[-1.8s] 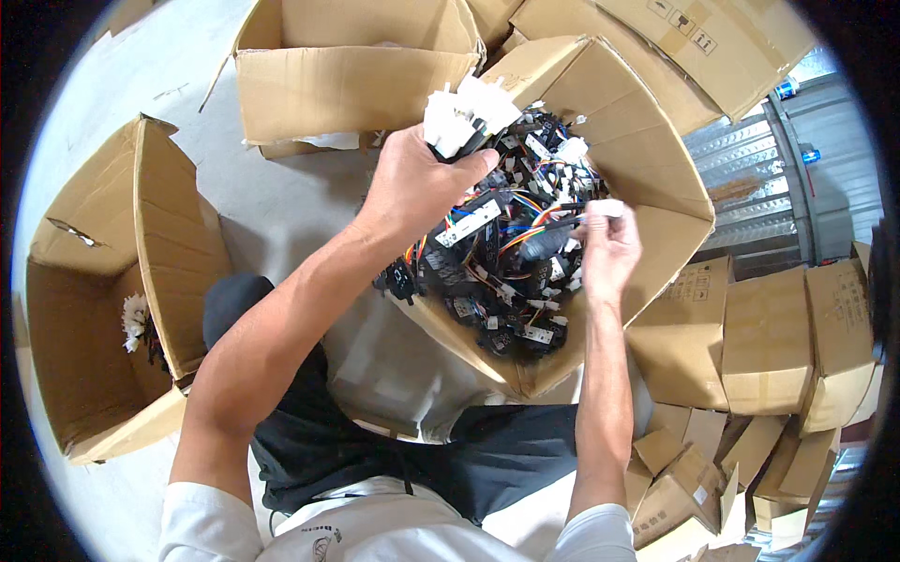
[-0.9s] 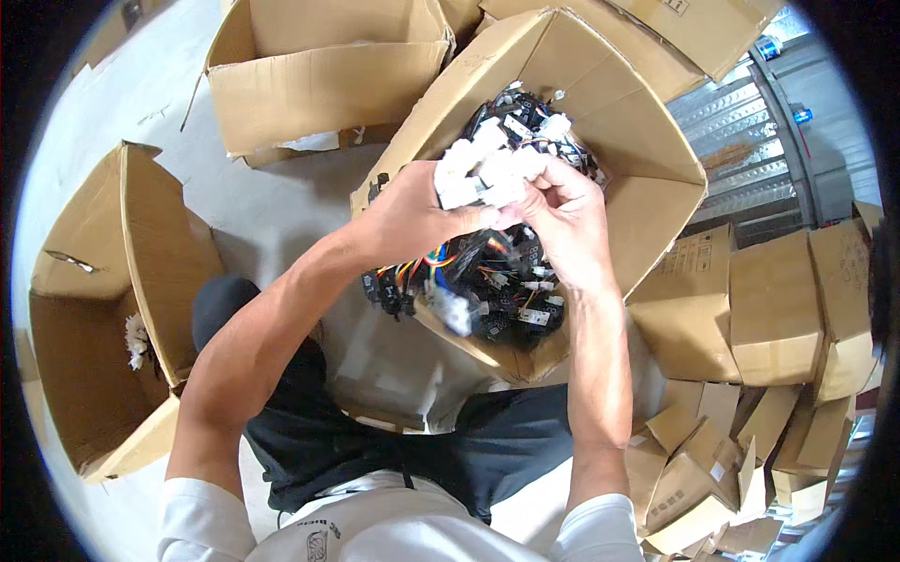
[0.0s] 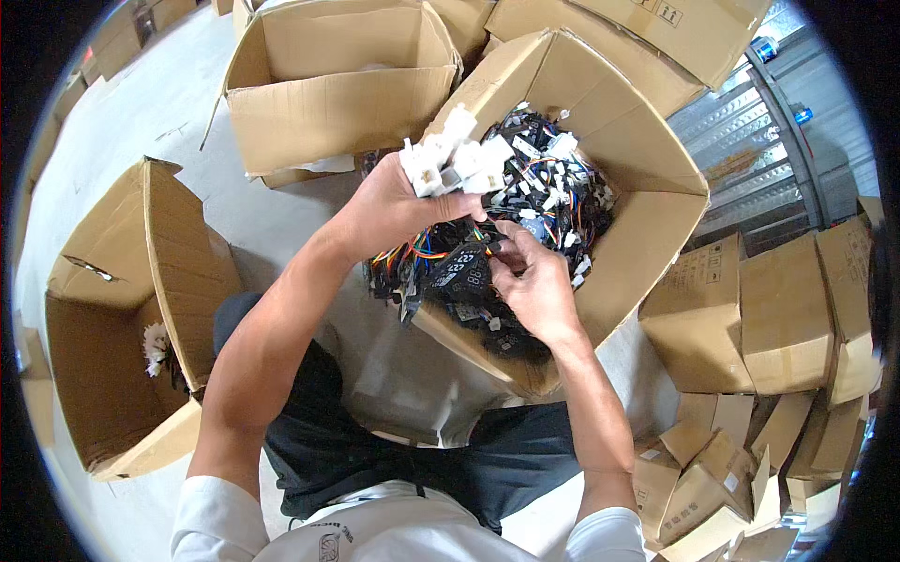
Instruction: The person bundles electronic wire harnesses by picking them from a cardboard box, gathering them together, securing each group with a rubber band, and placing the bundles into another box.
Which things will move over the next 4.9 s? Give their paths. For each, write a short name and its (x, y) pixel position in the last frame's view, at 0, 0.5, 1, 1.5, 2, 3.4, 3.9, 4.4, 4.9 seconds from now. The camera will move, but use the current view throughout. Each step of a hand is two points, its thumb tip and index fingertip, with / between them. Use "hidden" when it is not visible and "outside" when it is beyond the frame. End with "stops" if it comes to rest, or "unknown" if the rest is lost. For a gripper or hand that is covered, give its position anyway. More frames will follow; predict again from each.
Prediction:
bundle of wire harnesses with white connectors: (433, 229) (418, 250) (423, 262) (458, 256) (439, 248) (444, 253) (352, 159) (383, 169) (395, 184)
wire harness with black display module: hidden hidden (543, 210) (580, 216) (555, 239) (542, 244) (540, 234) hidden hidden
wire harness with black display module: hidden hidden hidden hidden hidden hidden hidden (516, 219) (594, 182)
left hand: (474, 198)/(479, 175) (445, 237)/(463, 212) (451, 261)/(472, 237) (494, 242)/(505, 211) (470, 228)/(479, 213) (486, 231)/(493, 220) (351, 83)/(363, 88) (394, 102)/(390, 102) (432, 123)/(433, 121)
right hand: (492, 266)/(501, 230) (495, 244)/(466, 260) (540, 218)/(532, 216) (557, 209)/(551, 204) (537, 251)/(525, 237) (579, 212)/(570, 220) (556, 218)/(554, 227) (517, 189)/(516, 199) (607, 147)/(609, 163)

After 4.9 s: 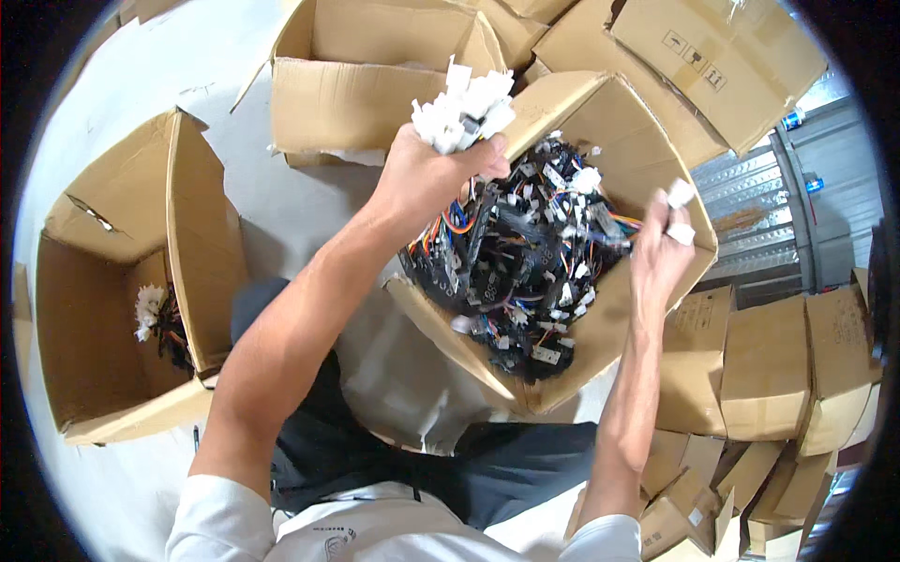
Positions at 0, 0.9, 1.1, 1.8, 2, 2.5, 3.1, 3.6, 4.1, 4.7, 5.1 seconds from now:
bundle of wire harnesses with white connectors: (453, 197) (446, 219) (396, 161) (408, 176) (401, 174) (454, 212) (479, 245) (515, 284) (479, 236) (474, 231) (503, 253)
wire harness with black display module: hidden hidden hidden hidden (501, 263) (587, 273) (599, 312) (557, 288) hidden hidden hidden
wire harness with black display module: hidden hidden hidden hidden hidden hidden hidden hidden (550, 331) (552, 297) (594, 267)
left hand: (501, 146)/(499, 144) (491, 152)/(483, 143) (420, 84)/(417, 91) (431, 103)/(418, 112) (431, 100)/(423, 112) (504, 164)/(502, 145) (526, 211)/(526, 203) (560, 269)/(568, 246) (517, 190)/(512, 187) (522, 186)/(517, 182) (550, 227)/(552, 211)
right hand: (640, 196)/(638, 209) (524, 190)/(523, 165) (513, 249)/(515, 237) (496, 247)/(498, 247) (500, 261)/(506, 263) (605, 255)/(593, 260) (619, 269)/(606, 272) (577, 256)/(572, 244) (542, 333)/(549, 325) (578, 294)/(576, 289) (618, 270)/(622, 264)

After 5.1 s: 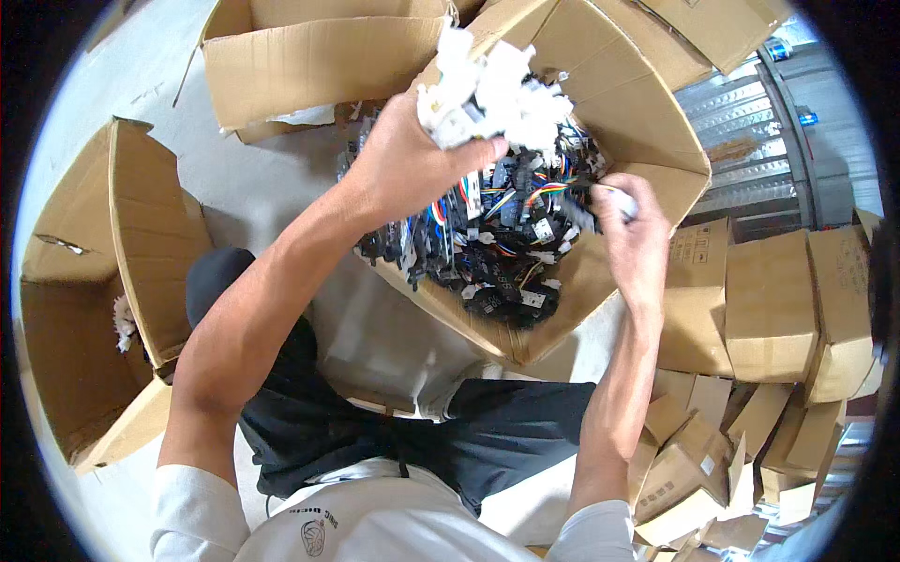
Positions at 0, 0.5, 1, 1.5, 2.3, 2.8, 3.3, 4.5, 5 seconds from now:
bundle of wire harnesses with white connectors: (443, 183) (416, 151) (341, 130) (403, 159) (431, 190) (374, 123) (339, 124) (422, 178) (463, 231)
wire harness with black display module: hidden hidden hidden hidden hidden hidden (471, 242) (547, 196) (511, 254)
left hand: (496, 144)/(498, 127) (466, 99)/(460, 89) (368, 45)/(380, 48) (452, 113)/(454, 99) (476, 146)/(477, 126) (385, 40)/(379, 40) (344, 28)/(353, 32) (476, 132)/(475, 103) (515, 221)/(527, 173)
right hand: (594, 193)/(599, 187) (570, 167)/(563, 157) (493, 201)/(509, 183) (476, 195)/(482, 183) (455, 262)/(458, 254) (539, 179)/(535, 177) (473, 245)/(478, 218) (576, 167)/(587, 159) (529, 200)/(523, 191)

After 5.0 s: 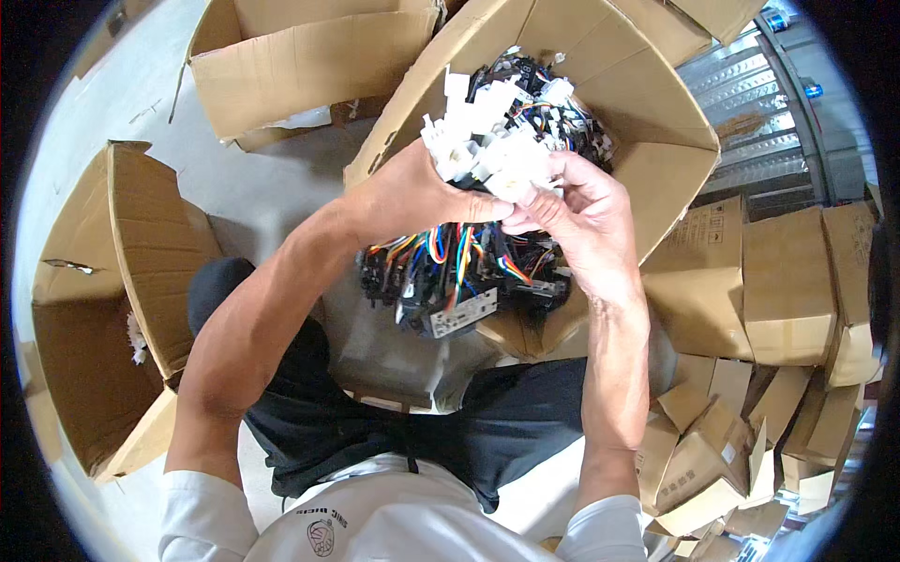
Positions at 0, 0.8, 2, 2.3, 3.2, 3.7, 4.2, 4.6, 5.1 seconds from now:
bundle of wire harnesses with white connectors: (457, 225) (393, 171) (378, 151) (381, 153) (426, 198) (406, 185) (420, 177) (423, 155) (460, 210)
wire harness with black display module: hidden (546, 235) (573, 188) (562, 202) (556, 217) (546, 209) (569, 177) (615, 170) (518, 228)
left hand: (511, 211)/(521, 159) (442, 127)/(440, 109) (415, 86)/(410, 80) (422, 98)/(419, 93) (465, 161)/(469, 127) (451, 138)/(452, 109) (466, 139)/(467, 114) (452, 114)/(455, 86) (511, 167)/(508, 129)
right hand: (523, 187)/(517, 178) (546, 246)/(551, 241) (608, 196)/(606, 194) (610, 190)/(609, 183) (610, 157)/(604, 157) (555, 176)/(564, 178) (609, 136)/(608, 131) (690, 157)/(697, 138) (529, 120)/(524, 120)

